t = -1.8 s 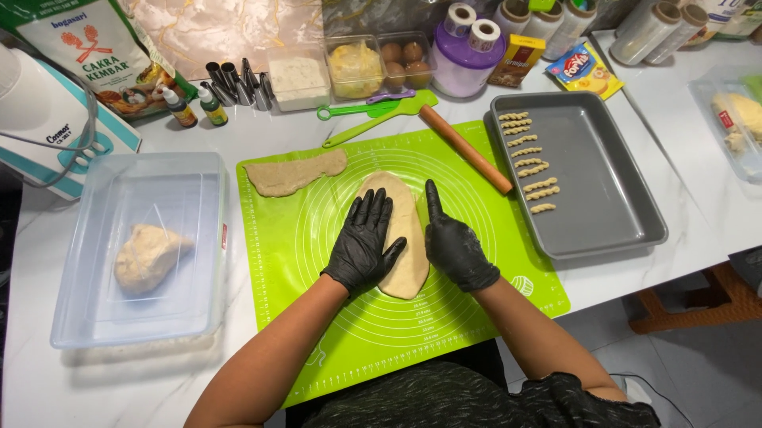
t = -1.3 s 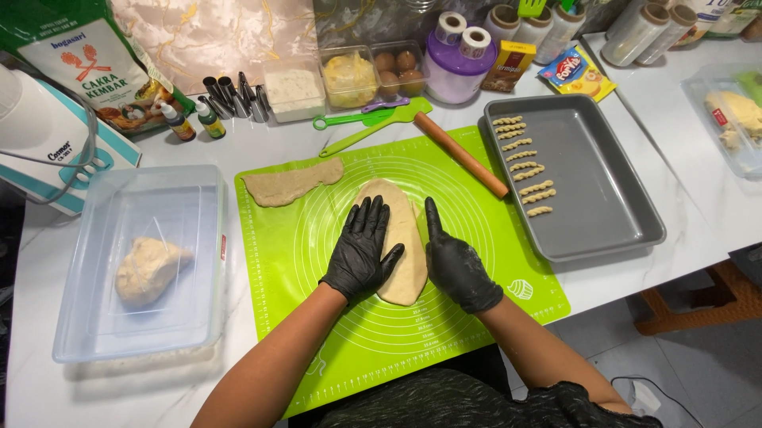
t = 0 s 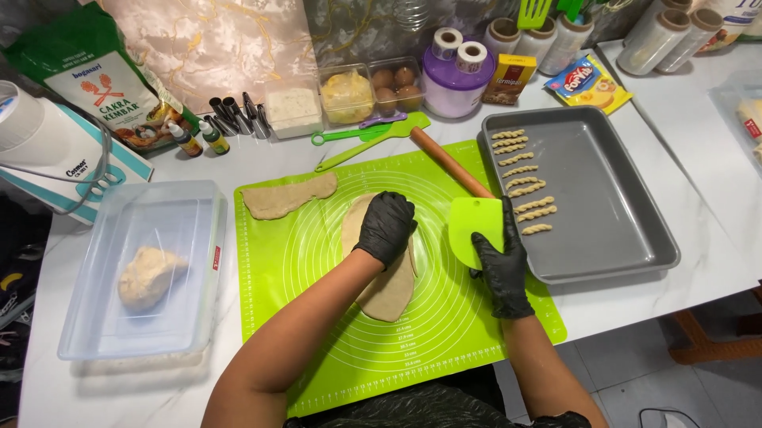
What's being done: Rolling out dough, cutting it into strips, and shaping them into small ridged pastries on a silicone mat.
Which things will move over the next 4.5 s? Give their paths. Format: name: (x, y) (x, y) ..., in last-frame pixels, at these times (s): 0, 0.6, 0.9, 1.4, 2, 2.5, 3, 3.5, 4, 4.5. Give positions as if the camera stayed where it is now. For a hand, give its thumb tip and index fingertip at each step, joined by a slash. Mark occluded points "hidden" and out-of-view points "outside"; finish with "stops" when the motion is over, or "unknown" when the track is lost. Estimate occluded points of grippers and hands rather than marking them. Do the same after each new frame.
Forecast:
green plastic dough scraper: (474, 228) (484, 229) (480, 229) (475, 229) (416, 213) (404, 209) (400, 209) (397, 211) (398, 205) (398, 214)
thin curled dough strip: (412, 256) (296, 238) (194, 222) (180, 237) (174, 242) stops
left hand: (412, 222)/(405, 214) (368, 222)/(366, 223) (175, 213)/(179, 217) (177, 245)/(171, 244) (379, 235)/(375, 214) (396, 243)/(394, 212) stops
right hand: (465, 234)/(501, 201) (474, 235)/(513, 204) (469, 236)/(510, 206) (466, 235)/(504, 201) (410, 226)/(416, 179) (405, 223)/(409, 178) (403, 224)/(405, 178) (402, 230)/(399, 181) (399, 224)/(399, 174) (403, 232)/(400, 183)

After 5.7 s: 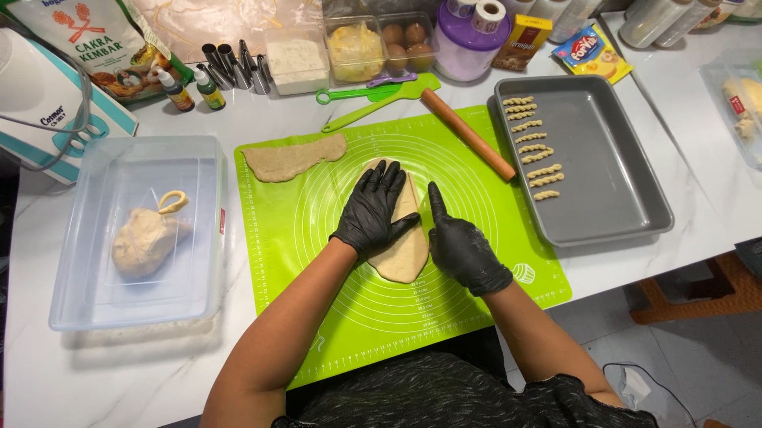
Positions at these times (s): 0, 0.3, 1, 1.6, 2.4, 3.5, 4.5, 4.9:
green plastic dough scraper: (427, 214) (424, 216) (431, 232) (488, 203) (493, 201) (477, 198) (413, 169) (408, 169)
thin dough strip: hidden hidden (419, 210) (419, 210) (425, 222) (394, 137) (387, 138) (387, 138)
left hand: (419, 219)/(403, 174) (418, 219)/(403, 174) (418, 217)/(404, 174) (408, 178)/(408, 154) (438, 187)/(433, 185) (354, 141)/(356, 138) (411, 205)/(402, 169) (410, 205)/(401, 170)
right hand: (433, 238)/(432, 186) (434, 243)/(428, 190) (437, 258)/(438, 209) (478, 204)/(517, 172) (491, 205)/(525, 172) (473, 207)/(501, 168) (415, 179)/(420, 133) (412, 185)/(413, 135)

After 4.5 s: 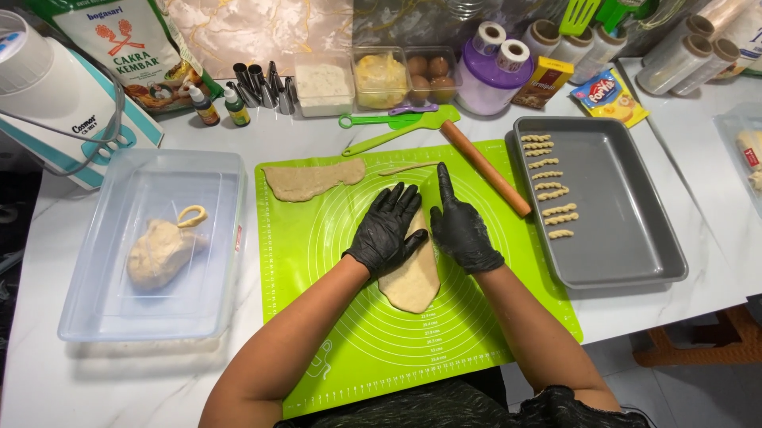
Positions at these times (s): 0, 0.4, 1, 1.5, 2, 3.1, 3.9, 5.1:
green plastic dough scraper: (433, 200) (428, 199) (430, 196) (428, 213) (432, 229) (434, 240) (436, 258) (506, 247)
thin dough strip: hidden hidden hidden hidden hidden (426, 233) (426, 233) (425, 248)
left hand: (427, 235)/(420, 197) (426, 234)/(419, 198) (426, 233)/(418, 196) (425, 234)/(418, 196) (427, 235)/(417, 198) (430, 257)/(418, 198) (431, 267)/(418, 199) (417, 200)/(416, 188)
right hand: (434, 210)/(442, 165) (430, 215)/(435, 167) (431, 210)/(439, 163) (428, 235)/(432, 186) (439, 252)/(437, 204) (433, 274)/(437, 233) (434, 292)/(437, 251) (498, 249)/(536, 224)

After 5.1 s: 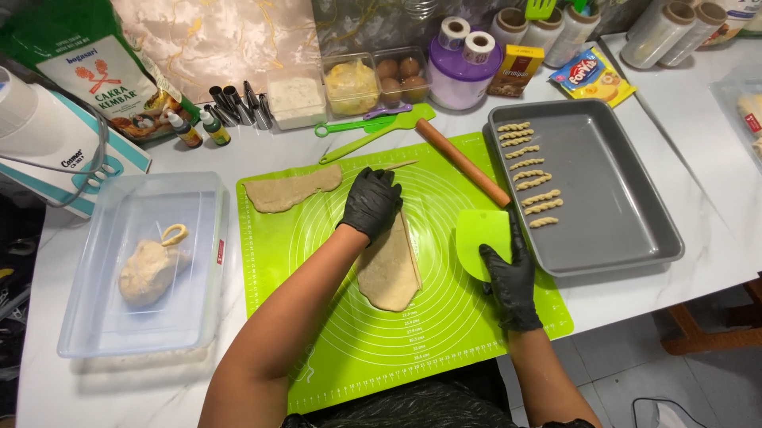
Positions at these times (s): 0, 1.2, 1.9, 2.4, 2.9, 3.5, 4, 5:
green plastic dough scraper: (482, 239) (503, 238) (451, 224) (402, 194) (395, 195) (394, 188) (395, 209) (405, 223)
thin dough strip: (411, 247) (426, 164) (397, 173) (407, 169) stops
left hand: (400, 200)/(398, 188) (415, 145)/(419, 141) (347, 188)/(349, 175) (394, 234)/(390, 200) (395, 234)/(389, 199) (395, 234)/(388, 199) (394, 235)/(387, 198) (401, 243)/(388, 200)
right hand: (473, 242)/(511, 213) (494, 248)/(533, 221) (446, 231)/(477, 184) (402, 206)/(406, 161) (398, 209)/(399, 162) (398, 203)/(400, 155) (400, 230)/(395, 183) (408, 245)/(411, 194)

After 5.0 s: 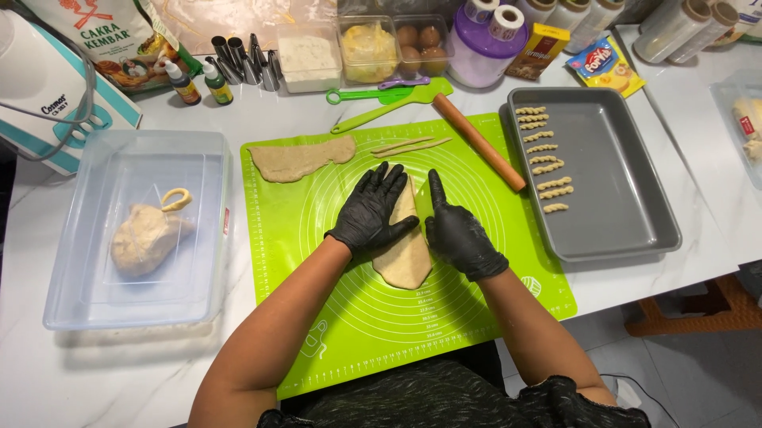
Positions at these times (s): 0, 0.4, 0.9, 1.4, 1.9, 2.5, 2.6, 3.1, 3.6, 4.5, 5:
green plastic dough scraper: (425, 202) (426, 222) (429, 233) (426, 243) (445, 274) (507, 226) (510, 227) (511, 229) (511, 228) (501, 228) (431, 178)
thin dough strip: hidden (418, 213) (418, 213) (418, 213) (418, 213) (416, 227) (416, 228) (416, 230) (451, 218) (403, 134) (396, 136)
left hand: (418, 222)/(406, 177) (421, 239)/(404, 178) (419, 238)/(405, 178) (418, 238)/(404, 178) (419, 236)/(405, 179) (407, 182)/(406, 161) (408, 179)/(405, 170) (408, 174)/(404, 177) (463, 157)/(459, 159) (364, 149)/(365, 147) (407, 200)/(403, 170)
right hand: (428, 225)/(433, 172) (432, 247)/(433, 198) (434, 260)/(434, 208) (426, 278)/(425, 236) (445, 300)/(450, 247) (508, 221)/(528, 201) (511, 223)/(531, 202) (515, 222)/(531, 199) (516, 225)/(531, 203) (497, 223)/(518, 202) (426, 192)/(434, 149)

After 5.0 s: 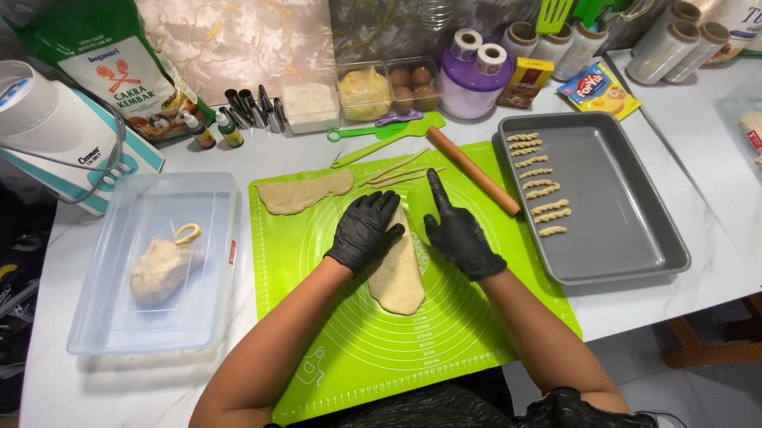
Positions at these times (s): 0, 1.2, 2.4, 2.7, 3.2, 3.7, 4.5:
green plastic dough scraper: (423, 206) (401, 205) (407, 218) (412, 236) (413, 239) (412, 247) (420, 266)
left hand: (403, 227)/(398, 199) (401, 230)/(397, 203) (402, 233)/(396, 202) (402, 232)/(396, 202) (410, 261)/(394, 204) (414, 279)/(398, 209) (414, 292)/(399, 218)
right hand: (418, 219)/(425, 178) (406, 224)/(403, 175) (411, 238)/(411, 188) (409, 266)/(414, 223) (416, 260)/(418, 215) (408, 278)/(411, 245) (428, 292)/(428, 244)

